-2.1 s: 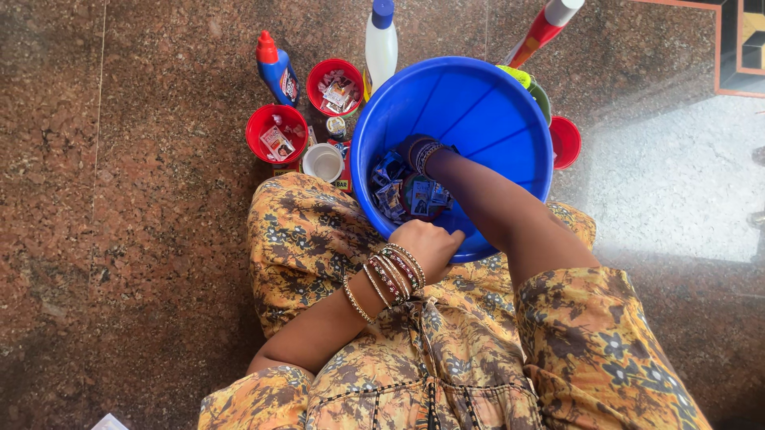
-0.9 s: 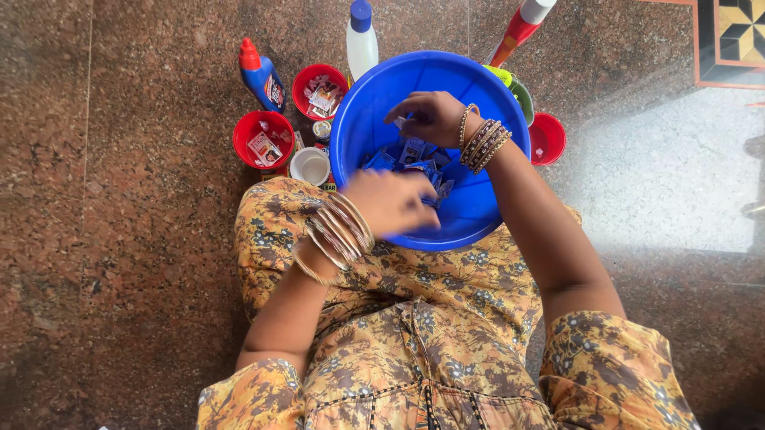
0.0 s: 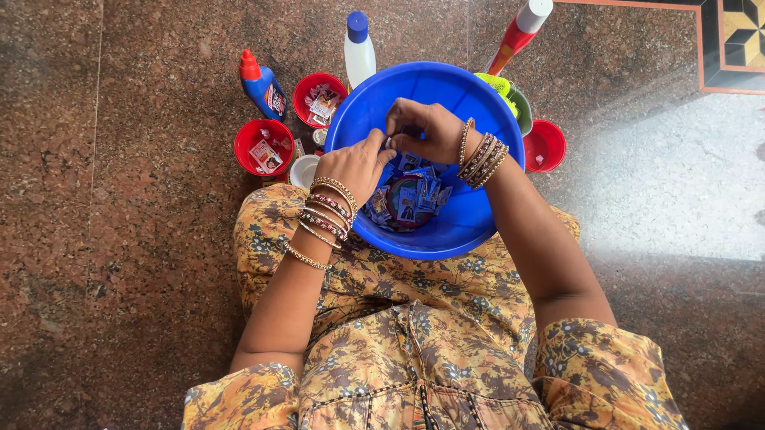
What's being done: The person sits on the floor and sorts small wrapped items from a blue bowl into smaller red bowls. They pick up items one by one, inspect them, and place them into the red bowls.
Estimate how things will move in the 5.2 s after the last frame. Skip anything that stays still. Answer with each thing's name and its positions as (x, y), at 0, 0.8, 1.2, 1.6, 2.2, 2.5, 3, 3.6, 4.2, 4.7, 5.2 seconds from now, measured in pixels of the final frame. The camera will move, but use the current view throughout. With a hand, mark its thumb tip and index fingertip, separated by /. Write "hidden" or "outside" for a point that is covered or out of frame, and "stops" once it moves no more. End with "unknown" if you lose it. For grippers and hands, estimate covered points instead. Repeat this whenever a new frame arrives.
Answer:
round red and green Exo tub: (408, 203) (408, 203) (408, 203) (408, 203) (408, 203) (408, 203) (408, 203) hidden hidden hidden (411, 168)
left hand: (395, 153)/(375, 144) (389, 149)/(382, 146) (388, 150)/(382, 175) (393, 159)/(378, 166) (356, 134)/(366, 134) (283, 70)/(300, 75) (280, 76)/(293, 73) (423, 196)/(424, 190) (405, 185)/(403, 183) (412, 185)/(411, 184) (395, 180)/(398, 167)
right hand: (394, 143)/(393, 130) (395, 156)/(382, 142) (389, 160)/(390, 148) (386, 164)/(389, 149) (409, 112)/(411, 44) (409, 117)/(407, 47) (408, 120)/(407, 53) (414, 121)/(412, 65) (416, 119)/(411, 57) (407, 110)/(400, 52) (409, 108)/(404, 50)

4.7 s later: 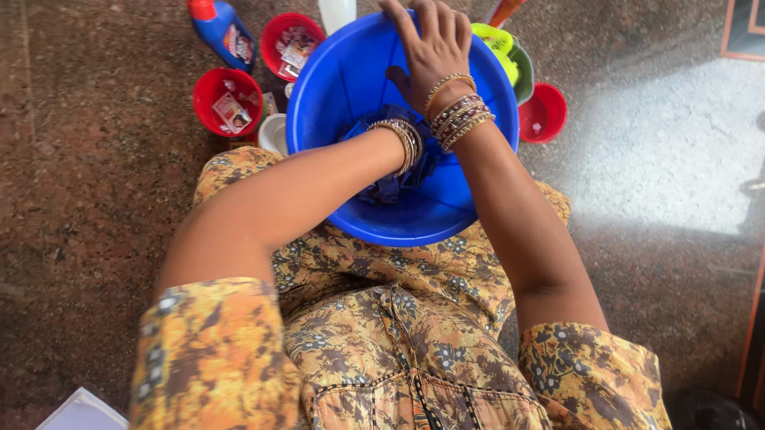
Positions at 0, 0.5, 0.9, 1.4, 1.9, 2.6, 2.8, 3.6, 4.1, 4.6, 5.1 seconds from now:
round red and green Exo tub: hidden (392, 145) (222, 46) (255, 63) (270, 73) (300, 109) stops
left hand: (395, 155)/(395, 153) (373, 157)/(376, 143) (190, 63)/(191, 58) (244, 76)/(229, 71) (263, 81)/(245, 73) (270, 83)/(272, 74) (259, 109)/(270, 102) (397, 103)/(398, 97) (397, 93)/(390, 85) (390, 93)/(387, 87) (381, 88)/(390, 53)
right hand: (392, 71)/outside (395, 68)/outside (396, 71)/outside (393, 74)/outside (392, 77)/outside (392, 78)/(387, 1) (394, 77)/outside (401, 71)/(395, 5) (401, 76)/outside (398, 70)/outside (407, 54)/(406, 39)

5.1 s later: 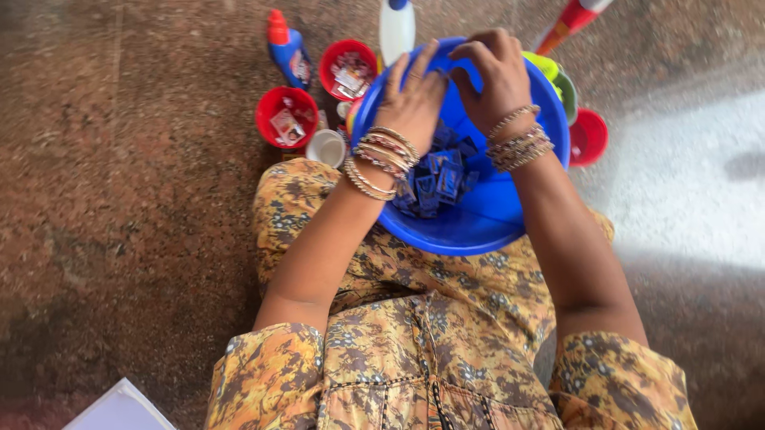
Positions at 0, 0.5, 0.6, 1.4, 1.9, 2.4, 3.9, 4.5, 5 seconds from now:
small wrapped item: hidden hidden hidden hidden hidden (471, 91) hidden hidden (444, 107)
left hand: (429, 103)/(440, 71) (435, 106)/(444, 67) (437, 111)/(442, 81) (441, 106)/(438, 89) (458, 97)/(450, 90) (462, 105)/(463, 84) (460, 91)/(451, 90) (454, 98)/(443, 98) (445, 111)/(449, 105)
right hand: (458, 72)/(458, 58) (438, 145)/(444, 144) (433, 153)/(439, 149) (406, 159)/(403, 151) (446, 133)/(452, 125) (493, 75)/(476, 92) (488, 88)/(516, 27) (475, 98)/(502, 32) (475, 97)/(498, 33)

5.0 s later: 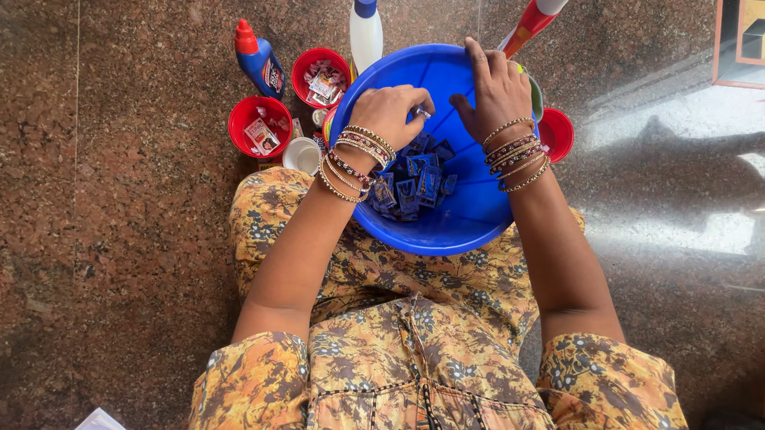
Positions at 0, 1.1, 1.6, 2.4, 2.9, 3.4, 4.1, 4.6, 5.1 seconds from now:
left hand: (425, 116)/(428, 110) (432, 98)/(433, 102) (319, 31)/(330, 15) (394, 159)/(394, 150) (395, 152)/(388, 153) (432, 150)/(420, 135) (435, 156)/(427, 154) (448, 141)/(432, 147) (452, 151)/(443, 154)
right hand: (453, 101)/(471, 38) (454, 102)/(468, 39) (455, 103)/(463, 34) (451, 101)/(463, 31) (464, 64)/(469, 25) (452, 72)/(470, 28) stops

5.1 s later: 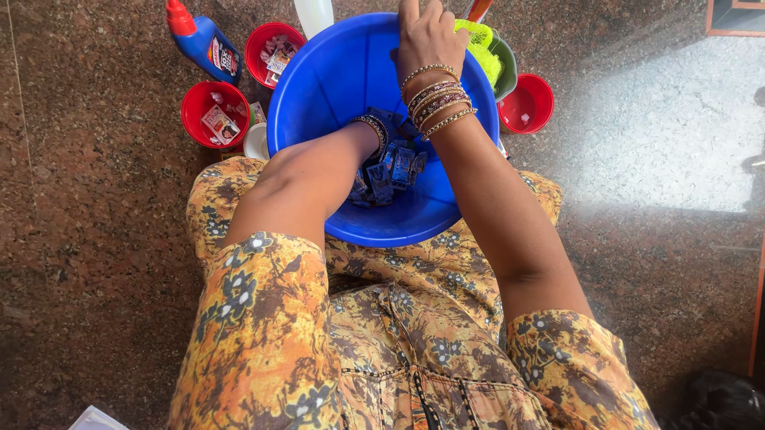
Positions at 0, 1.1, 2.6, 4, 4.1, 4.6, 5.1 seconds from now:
left hand: (417, 136)/(409, 140) (384, 145)/(381, 141) (394, 117)/(382, 101) (401, 120)/(379, 124) (404, 117)/(376, 123) (378, 105)/(388, 105) (285, 3)/(295, 11)

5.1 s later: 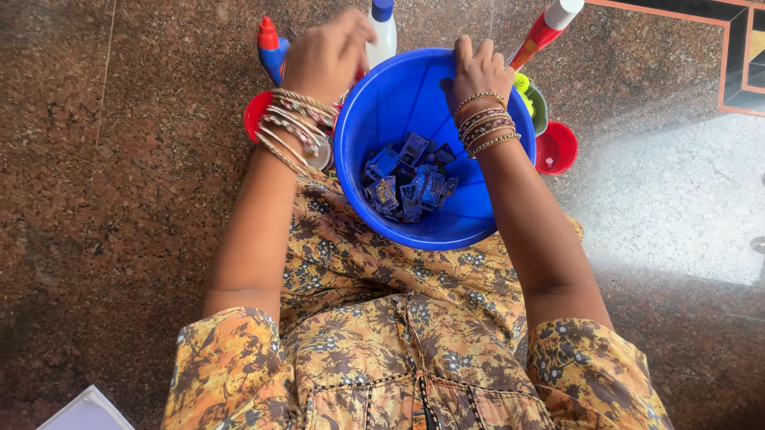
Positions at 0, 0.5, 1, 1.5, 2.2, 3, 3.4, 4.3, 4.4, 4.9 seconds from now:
left hand: (368, 34)/(373, 42) (363, 39)/(354, 19) (394, 136)/(386, 133) (385, 134)/(383, 120) (377, 143)/(382, 129) (380, 149)/(379, 130) stops
right hand: (444, 85)/(464, 48) (445, 86)/(465, 44) (442, 85)/(465, 45) (398, 132)/(401, 124) (399, 167)/(390, 161) (403, 147)/(400, 146) (405, 141)/(403, 136) (398, 141)/(398, 135) (398, 140)/(397, 134) (399, 136)/(391, 134)

